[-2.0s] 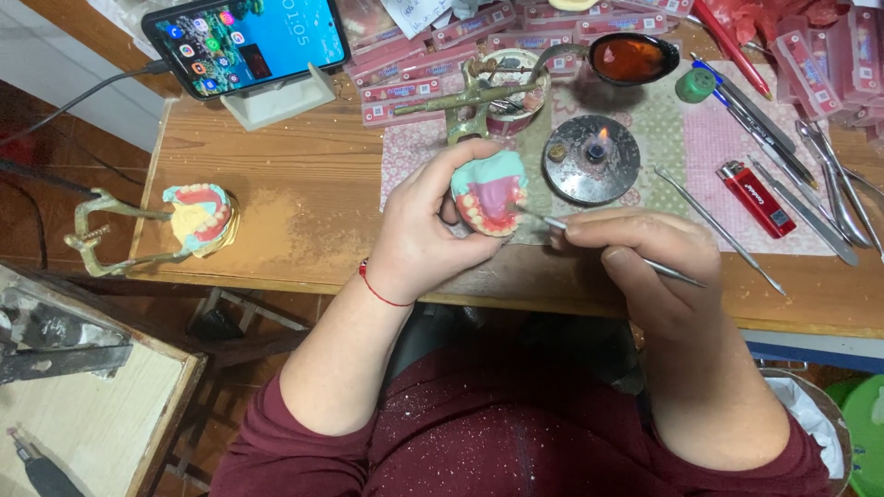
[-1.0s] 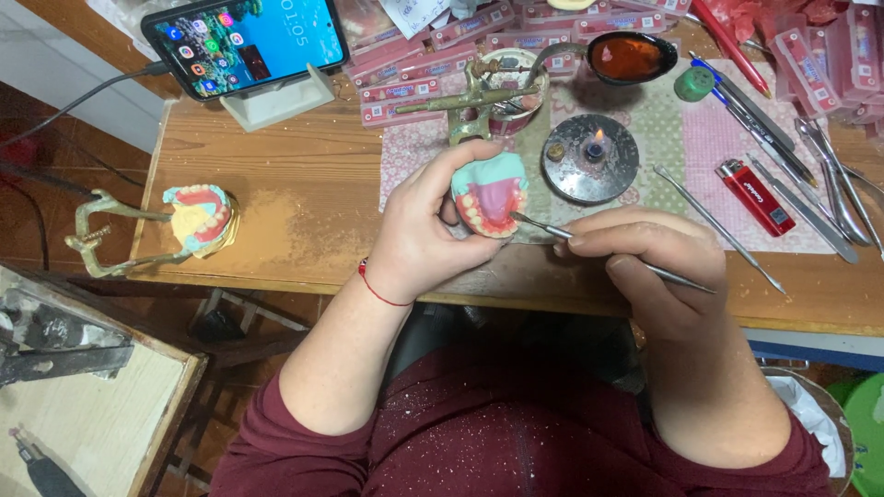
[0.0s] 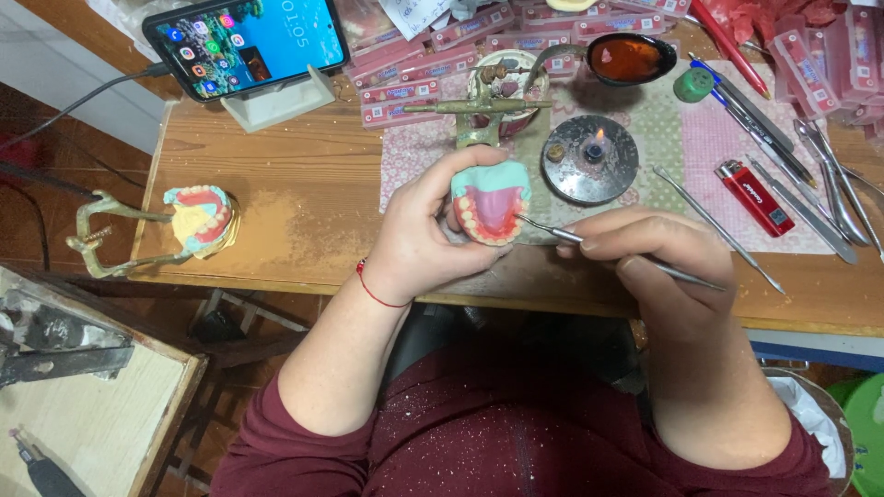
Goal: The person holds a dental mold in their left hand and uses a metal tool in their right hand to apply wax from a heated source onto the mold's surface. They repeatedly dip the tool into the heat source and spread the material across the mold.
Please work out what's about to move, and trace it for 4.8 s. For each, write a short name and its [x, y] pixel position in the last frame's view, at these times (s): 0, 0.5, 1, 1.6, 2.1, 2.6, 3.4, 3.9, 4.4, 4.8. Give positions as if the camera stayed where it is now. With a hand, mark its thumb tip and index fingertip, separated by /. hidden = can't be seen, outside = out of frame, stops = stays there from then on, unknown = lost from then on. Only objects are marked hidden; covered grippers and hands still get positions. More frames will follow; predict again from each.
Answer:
teal and pink upper denture mold on articulator: [490, 197] [487, 197] [488, 198] [501, 211] [500, 212] [499, 211] [499, 198] [510, 203] stops
metal wax spatula: [622, 254] [624, 256] [630, 256] [615, 251] [625, 239] [632, 244] [741, 97] [622, 205] [626, 223] [648, 220]
left hand: [507, 245]/[499, 156] [503, 252]/[497, 156] [505, 251]/[499, 159] [509, 249]/[510, 173] [506, 250]/[509, 171] [506, 252]/[508, 171] [518, 237]/[497, 163] [512, 248]/[507, 162] stops
right hand: [621, 256]/[593, 253] [623, 268]/[598, 260] [625, 262]/[601, 257] [610, 247]/[587, 242] [622, 244]/[593, 237] [637, 239]/[605, 240] [772, 83]/[736, 89] [653, 198]/[625, 201] [650, 219]/[623, 220] [664, 220]/[635, 220]

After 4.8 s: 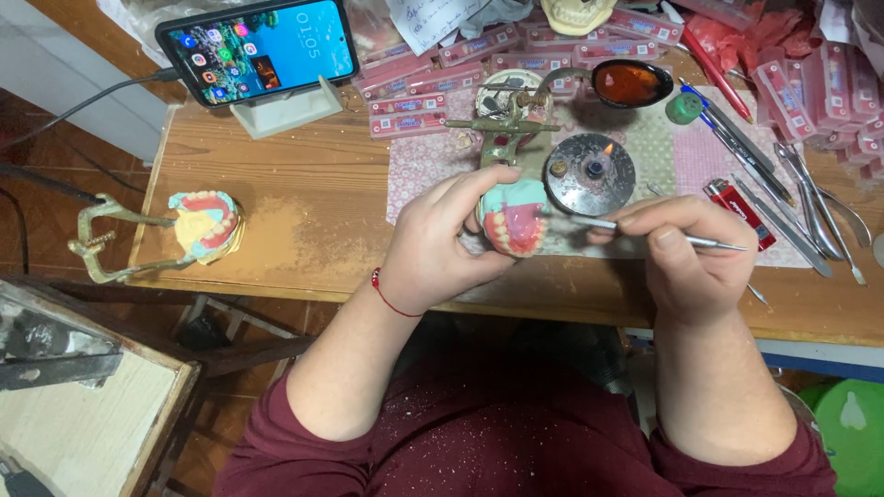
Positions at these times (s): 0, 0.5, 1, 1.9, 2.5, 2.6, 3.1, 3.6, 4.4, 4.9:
teal and pink upper denture mold on articulator: [512, 213] [511, 213] [509, 207] [509, 208] [505, 204] [505, 204] [490, 193] stops
metal wax spatula: [645, 232] [647, 228] [720, 129] [620, 236] [623, 244] [625, 248] [688, 177] [690, 182] stops
left hand: [516, 254]/[513, 175] [510, 251]/[510, 174] [515, 242]/[506, 165] [519, 239]/[508, 165] [519, 236]/[502, 164] [519, 235]/[501, 164] [514, 233]/[480, 156] [522, 236]/[487, 153] [526, 244]/[490, 156] [500, 236]/[478, 152]
right hand: [662, 232]/[633, 232] [668, 226]/[639, 226] [741, 114]/[716, 113] [621, 237]/[602, 232] [632, 247]/[608, 243] [636, 247]/[610, 244] [694, 164]/[676, 164] [694, 168]/[670, 165] stops

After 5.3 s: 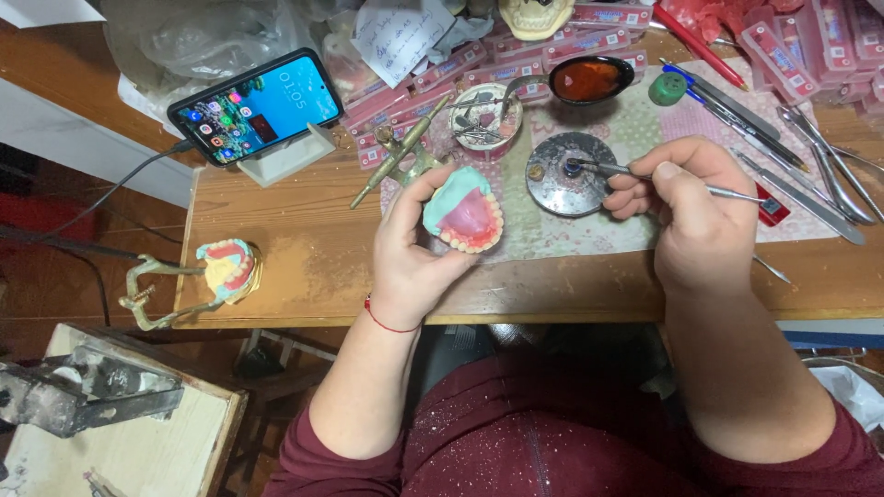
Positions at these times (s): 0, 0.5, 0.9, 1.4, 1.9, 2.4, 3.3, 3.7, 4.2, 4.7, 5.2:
teal and pink upper denture mold on articulator: [464, 207] [461, 211] [456, 215] [455, 213] [456, 214] [455, 215] [457, 214] [456, 217] [459, 217] [461, 221] [467, 232]
metal wax spatula: [666, 181] [662, 183] [659, 187] [660, 184] [653, 185] [648, 190] [650, 190] [648, 191] [572, 264] [560, 273] [561, 275]
left hand: [486, 242]/[449, 169] [483, 245]/[448, 169] [478, 248]/[444, 172] [476, 248]/[443, 173] [480, 245]/[446, 177] [479, 244]/[444, 177] [479, 242]/[445, 178] [480, 246]/[444, 177] [486, 248]/[447, 175] [487, 255]/[451, 178] [488, 268]/[468, 188]
right hand: [668, 168]/[644, 167] [662, 170]/[638, 172] [667, 180]/[637, 180] [667, 178]/[637, 177] [662, 172]/[633, 171] [654, 178]/[627, 175] [656, 178]/[632, 173] [658, 180]/[631, 178] [581, 266]/[551, 258] [573, 283]/[545, 267] [576, 284]/[546, 272]

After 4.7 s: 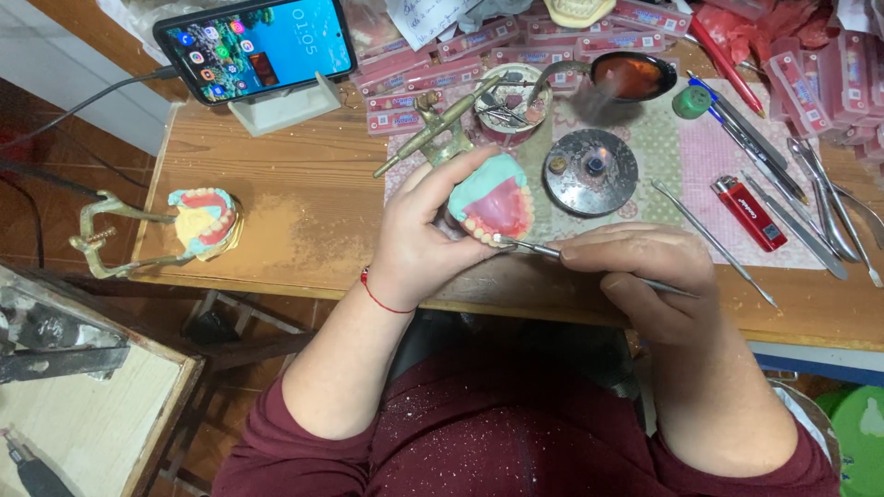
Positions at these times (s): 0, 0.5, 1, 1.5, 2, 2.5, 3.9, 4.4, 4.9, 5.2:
teal and pink upper denture mold on articulator: [492, 199] [496, 211] [498, 216] [494, 206] [484, 192] [479, 203] [485, 207] stops
metal wax spatula: [594, 265] [591, 267] [596, 270] [685, 177] [692, 171] [691, 174] [691, 175] [691, 174] [638, 219] [595, 247]
left hand: [513, 238]/[489, 151] [512, 252]/[506, 164] [514, 258]/[510, 170] [514, 259]/[507, 162] [506, 248]/[491, 153] [511, 254]/[494, 166] [511, 252]/[496, 172] [512, 253]/[496, 172] [515, 255]/[502, 174] [515, 264]/[504, 176]
right hand: [608, 277]/[577, 257] [608, 278]/[574, 263] [613, 280]/[578, 266] [698, 174]/[665, 167] [717, 155]/[676, 161] [725, 155]/[679, 162] [722, 158]/[679, 163] [722, 158]/[679, 163] [672, 205]/[633, 213] [616, 243]/[581, 245]

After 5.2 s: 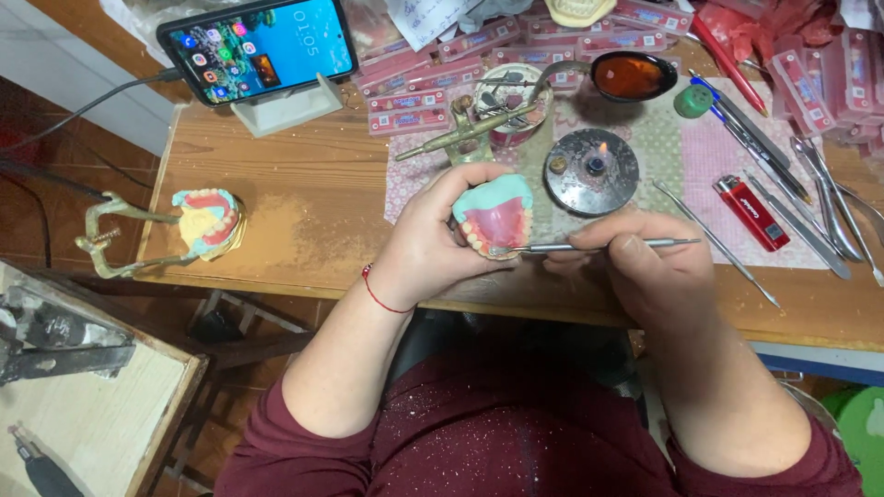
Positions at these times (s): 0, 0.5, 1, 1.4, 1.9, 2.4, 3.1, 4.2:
metal wax spatula: [601, 246] [595, 248] [597, 248] [600, 249] [603, 249] [608, 249] [615, 246] [628, 245]
left hand: [520, 264]/[508, 176] [517, 267]/[509, 177] [515, 274]/[514, 180] [513, 274]/[515, 185] [513, 271]/[516, 186] [512, 271]/[521, 190] [513, 274]/[522, 194] [513, 269]/[514, 184]
right hand: [621, 242]/[586, 245] [620, 244]/[583, 247] [625, 242]/[588, 246] [627, 241]/[593, 251] [629, 243]/[596, 253] [633, 240]/[600, 252] [642, 235]/[611, 250] [647, 239]/[614, 250]

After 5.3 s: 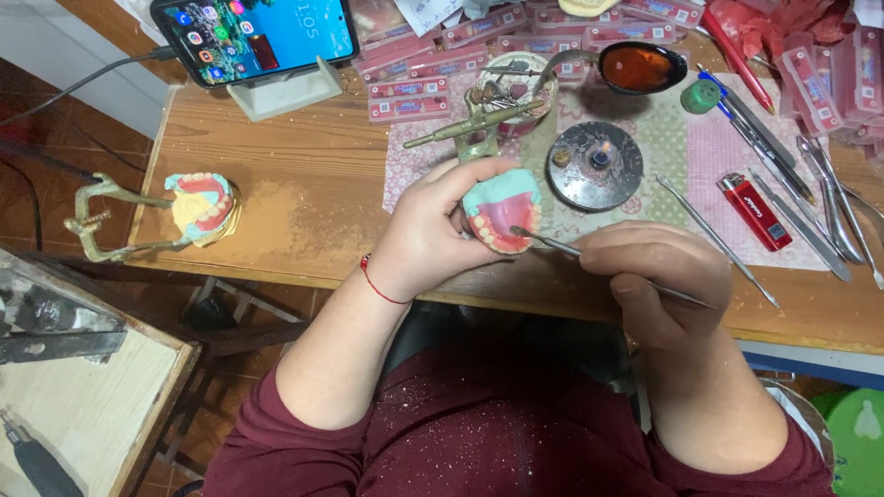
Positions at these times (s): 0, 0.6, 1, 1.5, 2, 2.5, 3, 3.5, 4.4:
teal and pink upper denture mold on articulator: [503, 208] [500, 207] [500, 205] [500, 206] [502, 206] [503, 206] [500, 204] [501, 206] [484, 199]
metal wax spatula: [612, 266] [610, 272] [612, 269] [624, 275] [625, 286] [630, 282] [626, 277] [601, 275] [705, 187]
left hand: [521, 247]/[513, 167] [520, 246]/[511, 164] [519, 243]/[510, 164] [521, 246]/[512, 164] [520, 245]/[512, 163] [522, 244]/[511, 162] [520, 242]/[509, 161] [521, 243]/[513, 163] [520, 231]/[497, 154]
right hand: [612, 274]/[593, 257] [610, 277]/[590, 260] [604, 272]/[590, 257] [627, 275]/[607, 263] [628, 289]/[610, 271] [634, 281]/[615, 272] [626, 282]/[608, 267] [591, 293]/[581, 262] [727, 171]/[697, 170]

